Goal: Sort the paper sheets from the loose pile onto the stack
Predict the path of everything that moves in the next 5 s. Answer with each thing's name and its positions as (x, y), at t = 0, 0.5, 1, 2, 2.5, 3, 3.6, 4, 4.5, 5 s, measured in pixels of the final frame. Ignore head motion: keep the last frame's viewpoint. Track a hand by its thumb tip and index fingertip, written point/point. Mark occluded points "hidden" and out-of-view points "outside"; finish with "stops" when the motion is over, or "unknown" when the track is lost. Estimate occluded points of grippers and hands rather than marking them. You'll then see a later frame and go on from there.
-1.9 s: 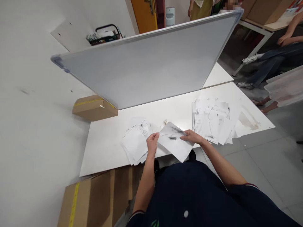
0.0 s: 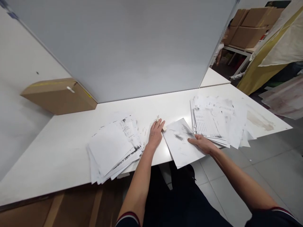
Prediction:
paper sheets with black smudges: (183, 143) (166, 131) (123, 139) stops
paper sheet with faint handwriting: (207, 122) (207, 122) (207, 122) (200, 123) (168, 144) (167, 145) (159, 145) hidden hidden hidden
blank white paper sheet: hidden hidden hidden hidden (206, 122) (203, 122) (182, 137) (169, 145) (168, 142) (166, 131)
right hand: (188, 139)/(187, 141) (176, 129)/(172, 128) (148, 128)/(149, 124) (209, 129)/(206, 128) (197, 128)/(198, 125) (200, 124)/(200, 127) (198, 128)/(196, 134) (182, 138)/(181, 142) (180, 139)/(176, 135) (176, 135)/(171, 130)

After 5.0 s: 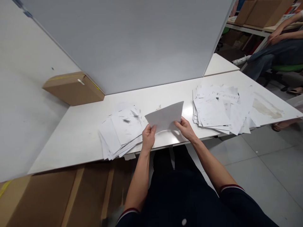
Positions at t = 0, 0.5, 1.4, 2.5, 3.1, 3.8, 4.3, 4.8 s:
blank white paper sheet: (165, 118) (168, 124) (186, 135) (181, 129) (182, 130) (187, 124) (124, 125) (124, 129)
left hand: (157, 126)/(157, 125) (161, 131)/(153, 123) (161, 122)/(163, 115) (159, 123)/(165, 115) (158, 124)/(165, 116) (159, 123)/(165, 114) (162, 121)/(165, 115) unknown
right hand: (175, 122)/(172, 118) (189, 120)/(184, 123) (196, 132)/(197, 135) (191, 127)/(193, 130) (192, 127)/(193, 130) (197, 122)/(196, 124) (138, 119)/(138, 122) (169, 120)/(167, 117)

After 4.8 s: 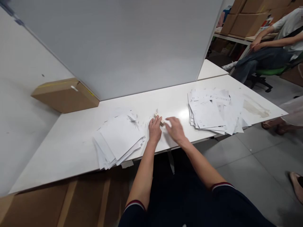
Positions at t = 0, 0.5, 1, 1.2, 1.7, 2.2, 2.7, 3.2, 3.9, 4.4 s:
paper sheet with black-streaked edge: (207, 114) (205, 111) (196, 108) (188, 112) (171, 127) (168, 131) (167, 130) (156, 130) hidden hidden
paper sheet with printed border and faint notes: hidden hidden hidden hidden (207, 113) (207, 113) (197, 113) (176, 124) (167, 130) (170, 122)
right hand: (166, 123)/(165, 120) (196, 120)/(199, 119) (206, 114)/(204, 113) (202, 117)/(201, 116) (187, 130)/(185, 133) (193, 119)/(199, 114) (204, 113)/(202, 115) (192, 125)/(191, 130) (182, 132)/(180, 134) (184, 123)/(183, 123)

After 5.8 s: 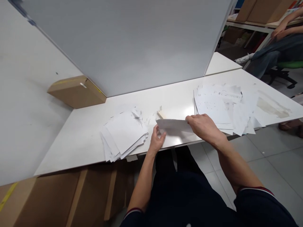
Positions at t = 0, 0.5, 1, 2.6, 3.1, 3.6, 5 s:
paper sheet with printed border and faint notes: (174, 127) (176, 126) (189, 134) (184, 130) (154, 130) (124, 129) (124, 129)
paper sheet with large black characters: hidden hidden hidden hidden hidden (212, 108) (173, 125)
left hand: (165, 132)/(160, 123) (164, 132)/(165, 131) (161, 124)/(162, 116) (160, 126)/(166, 117) (162, 121)/(160, 119) (160, 127)/(166, 117) (164, 126)/(164, 122)
right hand: (196, 121)/(192, 125) (191, 125)/(191, 128) (199, 131)/(198, 133) (195, 128)/(194, 129) unknown

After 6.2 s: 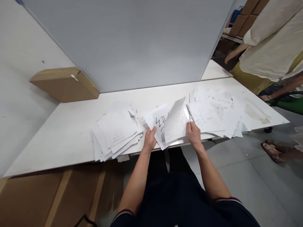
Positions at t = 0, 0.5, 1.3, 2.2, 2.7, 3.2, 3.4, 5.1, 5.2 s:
paper sheet with rows of small characters: (177, 120) (163, 126) (171, 124) (170, 124) (174, 133) (179, 136) (178, 134) (115, 122) (116, 126)
left hand: (156, 125)/(158, 123) (156, 126)/(158, 123) (157, 126)/(158, 123) (157, 128)/(158, 126) (155, 125)/(155, 126) (156, 127)/(157, 119) (156, 127)/(159, 119) (154, 137)/(157, 135) (146, 146)/(152, 146)
right hand: (189, 122)/(188, 128) (179, 127)/(179, 129) (177, 125)/(176, 123) (188, 123)/(185, 127) (184, 128)/(187, 132) (190, 134)/(187, 135) (188, 132)/(186, 133) (128, 120)/(128, 123) (128, 122)/(129, 124)

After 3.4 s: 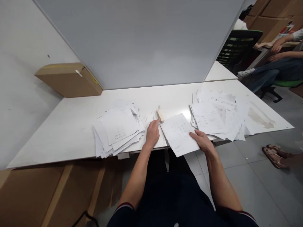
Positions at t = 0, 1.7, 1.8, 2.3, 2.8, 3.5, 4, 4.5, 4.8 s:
paper sheet with rows of small characters: (180, 134) (118, 119) (119, 124) (119, 122) (120, 119) (118, 117) stops
paper sheet with light scribbles: (209, 118) (209, 118) (209, 118) (209, 118) (209, 118) (209, 118) (212, 112) (212, 113) (209, 113)
stack of paper sheets: (118, 131) (118, 131) (118, 131) (118, 130) (120, 126) (118, 124) stops
left hand: (157, 127)/(161, 118) (156, 136)/(159, 135) (148, 145)/(153, 146) (102, 129)/(93, 130) (101, 122)/(99, 122) (155, 130)/(158, 124) (162, 130)/(165, 126) stops
right hand: (190, 133)/(188, 134) (131, 118)/(131, 121) (130, 120)/(131, 122) (134, 126)/(138, 118) (132, 125)/(138, 117) (190, 127)/(199, 117) (205, 124)/(205, 122) (212, 122)/(209, 123) (213, 120)/(211, 122)

